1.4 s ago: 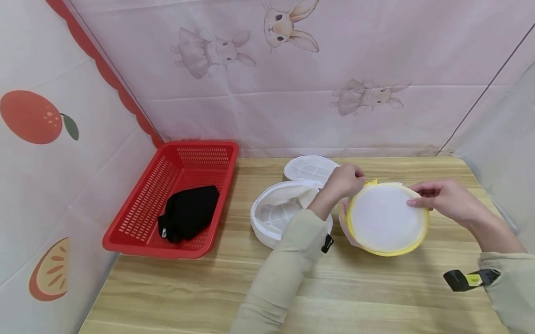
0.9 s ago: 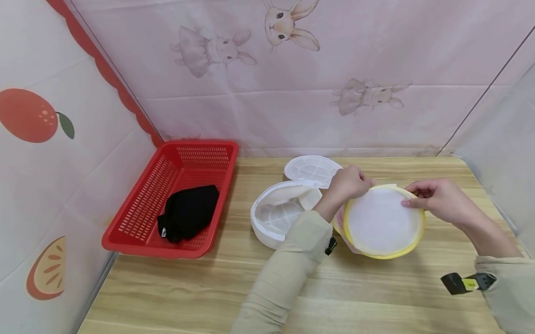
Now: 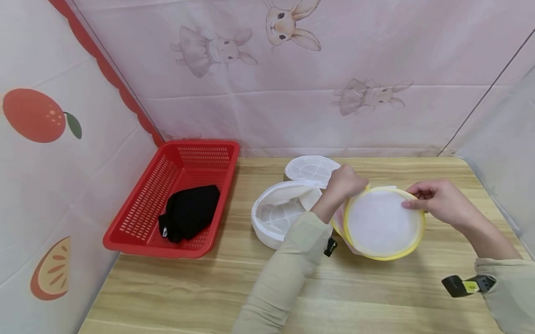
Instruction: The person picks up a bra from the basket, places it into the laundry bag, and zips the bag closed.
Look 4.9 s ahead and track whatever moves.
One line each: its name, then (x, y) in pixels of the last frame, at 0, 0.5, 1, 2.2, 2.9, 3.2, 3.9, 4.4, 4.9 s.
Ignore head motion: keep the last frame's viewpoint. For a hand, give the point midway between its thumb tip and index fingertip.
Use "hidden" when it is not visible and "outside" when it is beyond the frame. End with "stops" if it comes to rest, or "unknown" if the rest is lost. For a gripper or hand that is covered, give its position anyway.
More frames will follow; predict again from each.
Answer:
left hand: (354, 184) (350, 183) (347, 184) (351, 186) (346, 183) (353, 184) (359, 188) (343, 184) (350, 182)
right hand: (399, 201) (404, 201) (403, 203) (403, 198) (411, 203) (396, 194) (387, 194) (413, 190) (397, 191)

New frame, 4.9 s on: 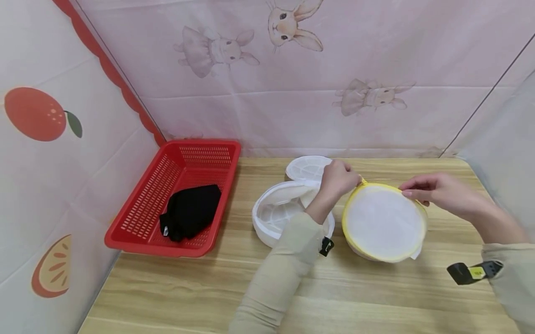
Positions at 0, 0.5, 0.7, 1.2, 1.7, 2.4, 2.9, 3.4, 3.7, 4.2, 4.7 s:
yellow-rimmed mesh laundry bag: (385, 223) (384, 229) (385, 230) (387, 225) (388, 217) (385, 225) (384, 224) (387, 212) (384, 210) (383, 223) (382, 221)
left hand: (351, 182) (364, 184) (362, 185) (358, 182) (348, 180) (366, 179) (365, 181) (344, 178) (346, 177) (365, 179) (360, 179)
right hand: (398, 192) (379, 194) (380, 193) (394, 187) (412, 190) (380, 188) (380, 186) (408, 184) (405, 185) (380, 189) (384, 185)

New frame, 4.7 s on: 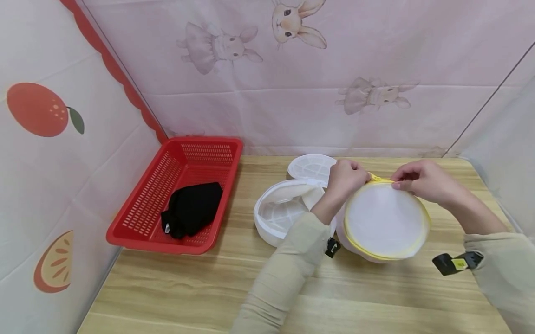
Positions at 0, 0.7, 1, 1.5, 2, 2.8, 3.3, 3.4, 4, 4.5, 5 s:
yellow-rimmed mesh laundry bag: (385, 221) (389, 217) (392, 209) (393, 201) (392, 201) (391, 208) stops
left hand: (363, 179) (352, 179) (350, 177) (344, 171) (322, 164) (271, 170) (255, 180) (252, 182) (245, 188) (241, 189) (238, 190)
right hand: (387, 185) (405, 185) (414, 183) (422, 182) (426, 191) (428, 193) (422, 191) (419, 189) (382, 185) (356, 190) (340, 202)

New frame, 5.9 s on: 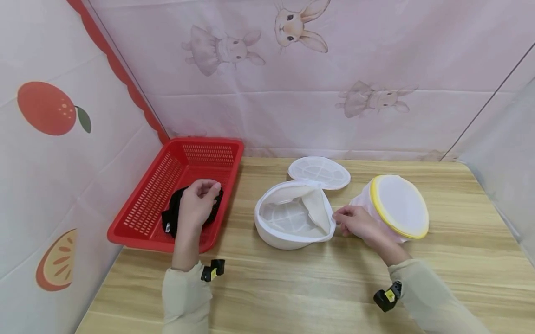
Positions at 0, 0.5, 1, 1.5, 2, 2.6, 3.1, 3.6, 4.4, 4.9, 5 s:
black bra: (175, 212) (175, 212) (175, 212) (175, 212) (198, 208) (196, 208) (197, 210) (195, 212) (201, 212) stops
left hand: (215, 184) (180, 166) (176, 180) (181, 191) (181, 192) (181, 195) (179, 196) (179, 196) (181, 198) stops

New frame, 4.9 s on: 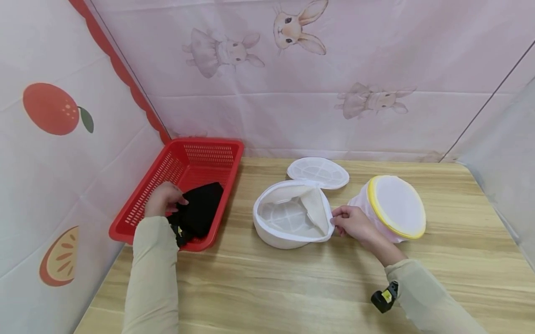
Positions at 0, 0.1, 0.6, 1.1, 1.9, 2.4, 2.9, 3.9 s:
black bra: (198, 208) (198, 207) (199, 208) (199, 209) (198, 203) (199, 200) (200, 199) (200, 180)
left hand: (183, 199) (182, 199) (183, 196) (183, 199) (177, 193) (173, 191) (172, 189) (173, 181)
right hand: (327, 218) (327, 218) (325, 217) (325, 215) (324, 212) (324, 211) (324, 211) (326, 205)

